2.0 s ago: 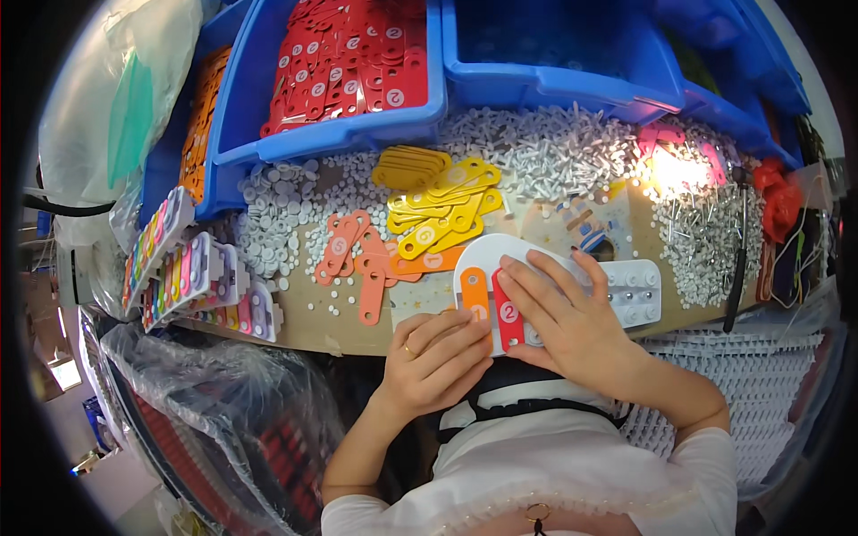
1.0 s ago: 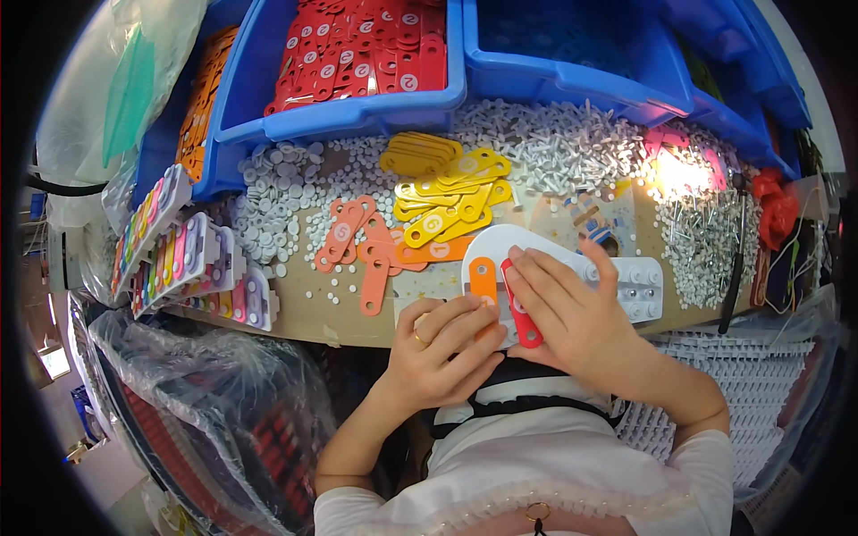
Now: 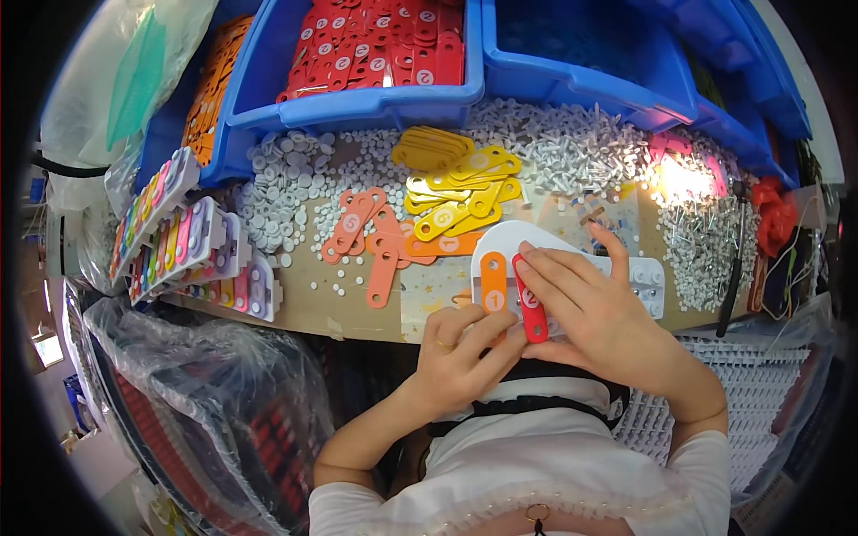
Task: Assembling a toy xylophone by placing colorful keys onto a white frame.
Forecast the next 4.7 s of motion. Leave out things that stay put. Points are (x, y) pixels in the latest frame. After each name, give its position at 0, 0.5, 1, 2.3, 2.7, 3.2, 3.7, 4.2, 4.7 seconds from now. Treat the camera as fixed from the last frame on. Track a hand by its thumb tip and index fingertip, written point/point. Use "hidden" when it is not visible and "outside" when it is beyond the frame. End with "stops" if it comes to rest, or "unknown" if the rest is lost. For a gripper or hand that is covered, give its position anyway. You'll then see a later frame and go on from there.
blue key number 3: hidden hidden hidden hidden hidden hidden hidden (571, 90) (523, 254)
green key number 4: hidden hidden hidden hidden hidden hidden hidden (727, 86) (575, 293)
left hand: (505, 348)/(518, 335) (508, 350)/(513, 339) (506, 356)/(523, 341) (502, 348)/(498, 307) (512, 342)/(490, 260) (559, 69)/(545, 59) (559, 78)/(556, 62) (569, 66)/(571, 41) (485, 287)/(504, 251)

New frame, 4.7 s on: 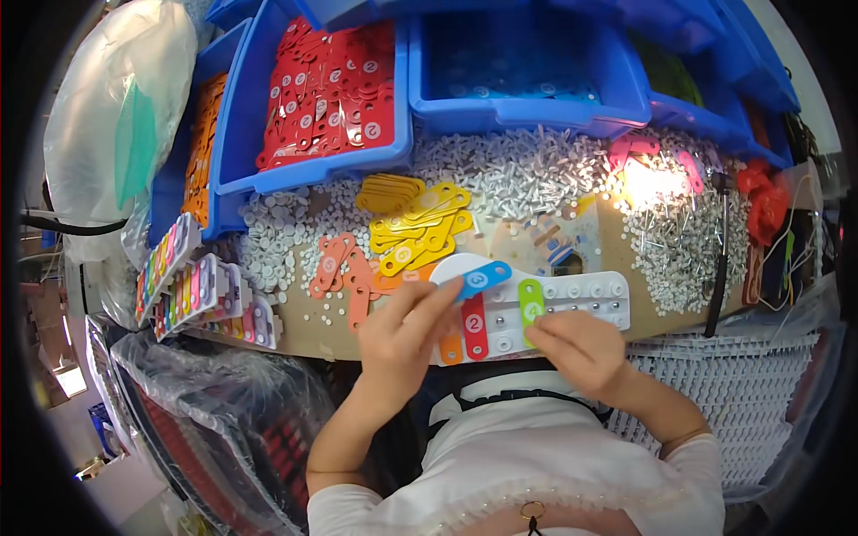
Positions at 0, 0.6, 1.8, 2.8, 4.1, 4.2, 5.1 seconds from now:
blue key number 3: (477, 280) (504, 315) (499, 323) stops
salmon key number 5: hidden hidden hidden (421, 307) (555, 313) stops
yellow key number 6: hidden hidden hidden (590, 282) (577, 306) stops
left hand: (444, 313)/(453, 281) (503, 362)/(513, 342) (390, 300)/(380, 279) (422, 328)/(408, 298) (552, 286)/(564, 262) (574, 268)/(589, 247) (507, 258)/(513, 242)
right hand: (552, 346)/(540, 329) (534, 355)/(532, 338) (490, 238)/(477, 219) (608, 299)/(607, 282) (599, 294)/(606, 271) (644, 230)/(653, 207) (680, 170)/(680, 163)

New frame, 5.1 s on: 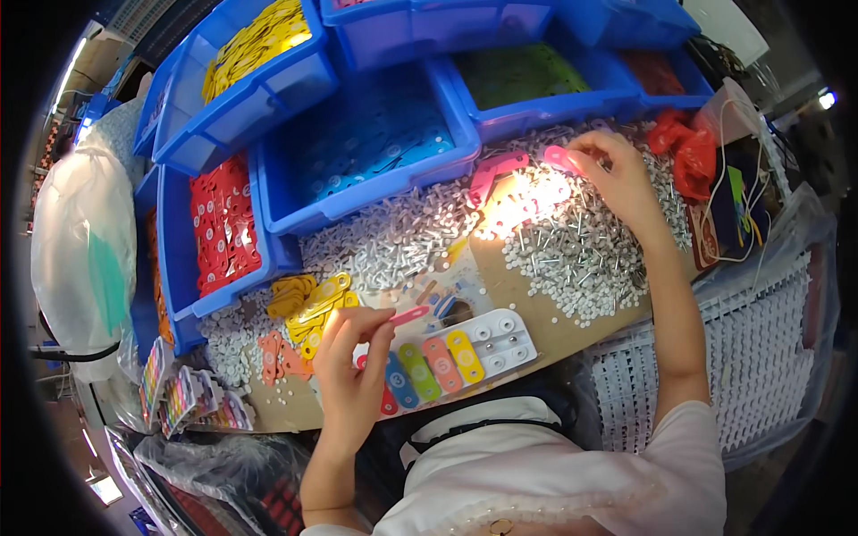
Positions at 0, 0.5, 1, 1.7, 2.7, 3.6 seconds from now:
pink key number 7: (408, 316) (424, 343) (489, 344) (493, 342) (481, 349) (481, 349)
purple key number 8: hidden (561, 153) (522, 340) stops
left hand: (385, 328)/(385, 313) (411, 367)/(407, 349) (493, 388)/(503, 360) (500, 386)/(510, 363) (331, 348)/(326, 337) (368, 388)/(359, 358)
right hand: (568, 169)/(567, 160) (567, 153)/(570, 150) (526, 326)/(523, 310) (524, 362)/(511, 321) (493, 227)/(490, 214) (402, 372)/(387, 366)

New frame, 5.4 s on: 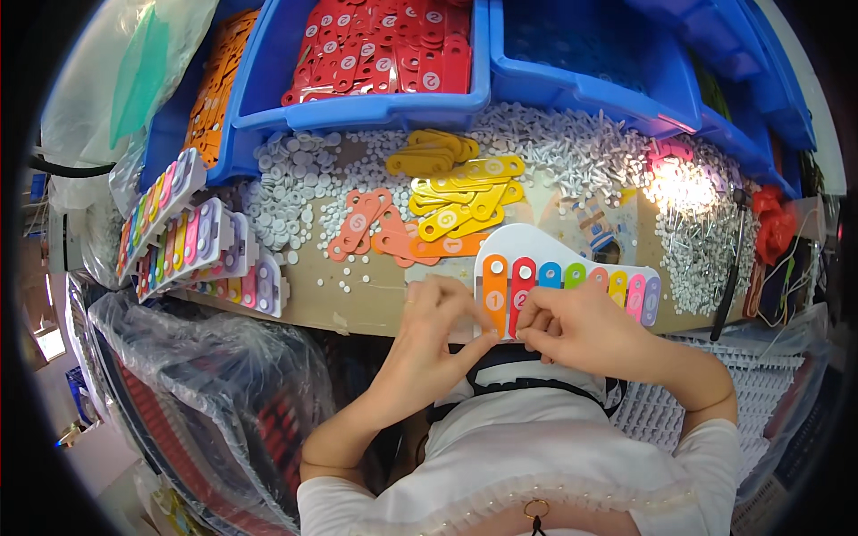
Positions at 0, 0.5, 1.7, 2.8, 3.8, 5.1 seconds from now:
white plastic pin: hidden hidden hidden (526, 207) (548, 320) (554, 325)
white plastic pin: hidden hidden hidden (605, 291) (577, 324) (579, 323)
left hand: (487, 342)/(481, 322) (536, 218)/(535, 205) (539, 270)/(544, 237) (512, 220)/(530, 189) (528, 329)/(542, 318) (546, 209)/(545, 199)
right hand: (525, 333)/(528, 328) (577, 193)/(586, 189) (575, 308)/(569, 279) (595, 293)/(598, 278) (576, 330)/(579, 311) (602, 182)/(602, 170)

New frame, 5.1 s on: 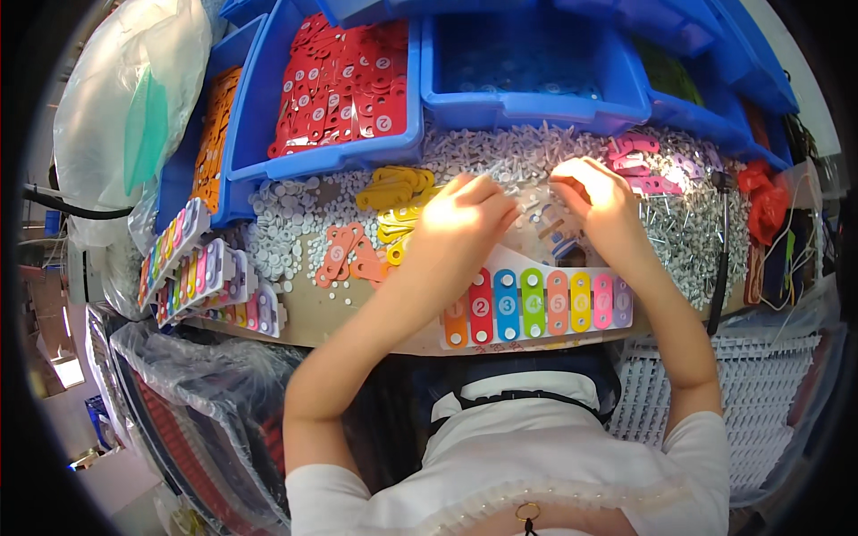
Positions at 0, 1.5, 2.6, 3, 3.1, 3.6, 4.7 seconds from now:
white plastic pin: (517, 196) (560, 272) (557, 280) stops
white plastic pin: (548, 184) (580, 278) stops
white plastic pin: hidden hidden hidden (434, 203) (440, 214) (564, 303) (556, 323)
white plastic pin: hidden hidden hidden hidden hidden (618, 285) (578, 324)
left hand: (499, 225)/(497, 216) (546, 308)/(553, 280) (478, 198)/(477, 191) (422, 217)/(422, 206) (427, 225)/(427, 214) (538, 326)/(551, 308) (527, 356)/(556, 333)
right hand: (555, 191)/(553, 179) (579, 328)/(576, 295) (548, 209)/(553, 201) (490, 226)/(487, 218) (491, 232)/(487, 225) (611, 293)/(612, 278) (586, 340)/(586, 328)

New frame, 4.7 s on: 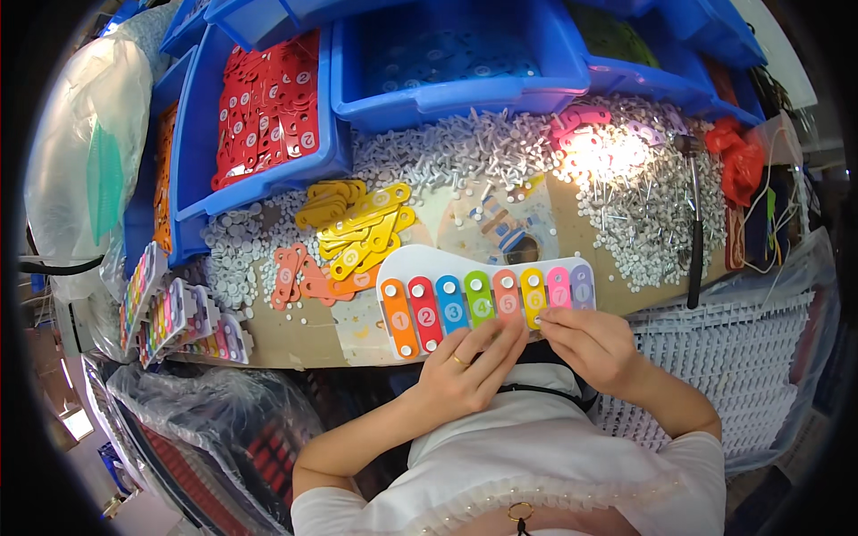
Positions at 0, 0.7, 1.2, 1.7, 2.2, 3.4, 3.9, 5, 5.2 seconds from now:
white plastic pin: hidden hidden hidden hidden hidden hidden (614, 230) (584, 275) (587, 277)
left hand: (493, 356)/(519, 330) (480, 370)/(502, 350) (385, 328)/(385, 315) (374, 350)/(371, 335) (382, 326)/(376, 308) (517, 240)/(528, 222) (543, 312)/(563, 282) (534, 342)/(556, 312) (511, 302)/(525, 273)
right hand: (554, 334)/(551, 323) (552, 356)/(550, 333) (575, 300)/(574, 292) (591, 323)/(588, 313) (561, 296)/(558, 283) (564, 183)/(563, 171) (611, 245)/(612, 223) (586, 268)/(582, 248) (523, 201)/(524, 189)

